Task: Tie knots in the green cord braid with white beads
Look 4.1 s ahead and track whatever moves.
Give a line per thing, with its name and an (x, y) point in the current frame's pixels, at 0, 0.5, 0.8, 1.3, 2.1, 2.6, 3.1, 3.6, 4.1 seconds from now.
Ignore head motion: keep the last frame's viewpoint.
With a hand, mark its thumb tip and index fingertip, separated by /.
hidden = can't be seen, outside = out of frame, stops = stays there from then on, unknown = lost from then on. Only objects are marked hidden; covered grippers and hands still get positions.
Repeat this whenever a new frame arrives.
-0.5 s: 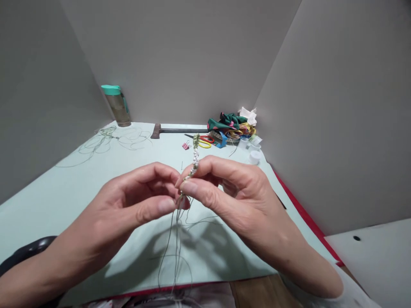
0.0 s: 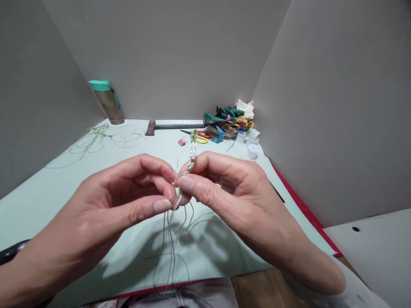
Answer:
green cord braid with white beads: hidden (197, 159) (196, 157) (183, 156) (169, 144) (151, 163) (178, 162) (177, 153) (177, 155)
left hand: (182, 192)/(178, 179) (181, 191)/(180, 197) (176, 193)/(176, 210) (174, 178)/(170, 193) (180, 171)/(169, 180) (161, 182)/(141, 193) (180, 172)/(173, 181) (183, 167)/(172, 177) (182, 170)/(173, 179)
right hand: (158, 182)/(186, 203) (171, 182)/(197, 200) (167, 190)/(192, 198) (167, 186)/(183, 181) (175, 184)/(185, 189) (229, 196)/(244, 215) (182, 163)/(184, 170) (173, 153)/(180, 158) (177, 158)/(179, 158)

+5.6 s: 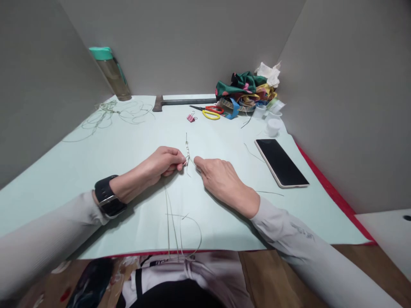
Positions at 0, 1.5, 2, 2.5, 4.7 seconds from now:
green cord braid with white beads: (188, 153) (188, 152) (188, 152) (187, 148) (190, 142)
right hand: (192, 179)/(195, 168) (189, 232)/(188, 200) (206, 247)/(193, 226) (203, 174)/(202, 177) (203, 173)/(203, 171)

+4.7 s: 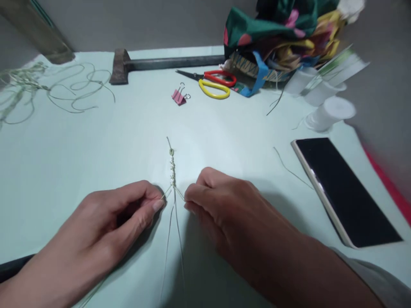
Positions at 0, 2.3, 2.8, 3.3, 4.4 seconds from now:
green cord braid with white beads: (173, 170) (152, 190) (160, 193) (157, 197) (163, 178)
right hand: (203, 214)/(203, 224) (143, 244)/(169, 245) (140, 264)/(172, 249) (153, 262)/(169, 261) (150, 237)/(166, 246)

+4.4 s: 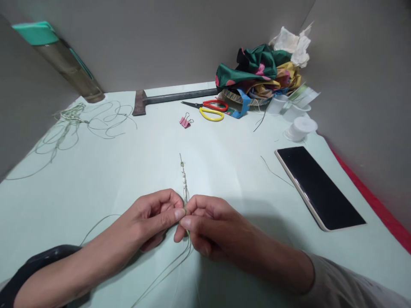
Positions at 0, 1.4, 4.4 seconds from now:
left hand: (194, 214)/(179, 222) (184, 223)/(179, 237) unknown
right hand: (175, 221)/(186, 227) (197, 240)/(202, 238) (185, 226)/(177, 231)

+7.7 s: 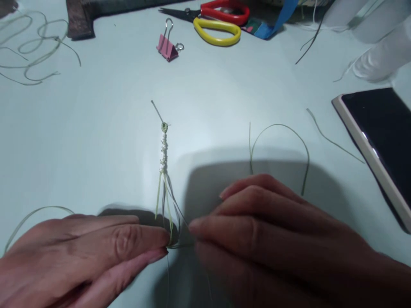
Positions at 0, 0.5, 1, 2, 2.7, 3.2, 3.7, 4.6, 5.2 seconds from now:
green cord braid with white beads: (164, 154) (161, 156) (164, 156) (168, 154) (170, 159) (166, 168) (162, 167) (146, 196) (148, 179)
right hand: (207, 268)/(202, 276) (181, 246)/(169, 241) (182, 237)/(168, 260) (172, 239)/(180, 259) (188, 229)/(187, 259) (163, 233)/(187, 253) (162, 239)/(163, 237) (165, 238)/(171, 244) (172, 230)/(173, 251)

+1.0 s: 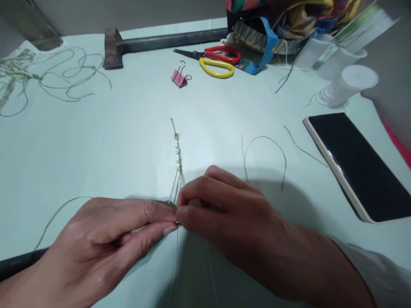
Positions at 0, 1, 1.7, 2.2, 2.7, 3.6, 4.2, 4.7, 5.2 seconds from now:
green cord braid with white beads: (179, 157) (179, 157) (183, 158) (181, 164) (178, 164) (173, 177) (174, 167) (174, 163) (176, 165)
left hand: (164, 217)/(178, 234) (156, 229)/(173, 228) unknown
right hand: (193, 210)/(180, 233) (182, 218)/(188, 236) (195, 208)/(193, 236) (177, 211)/(193, 232) (176, 215)/(174, 218) (177, 218)/(179, 226) (184, 208)/(184, 225) stops

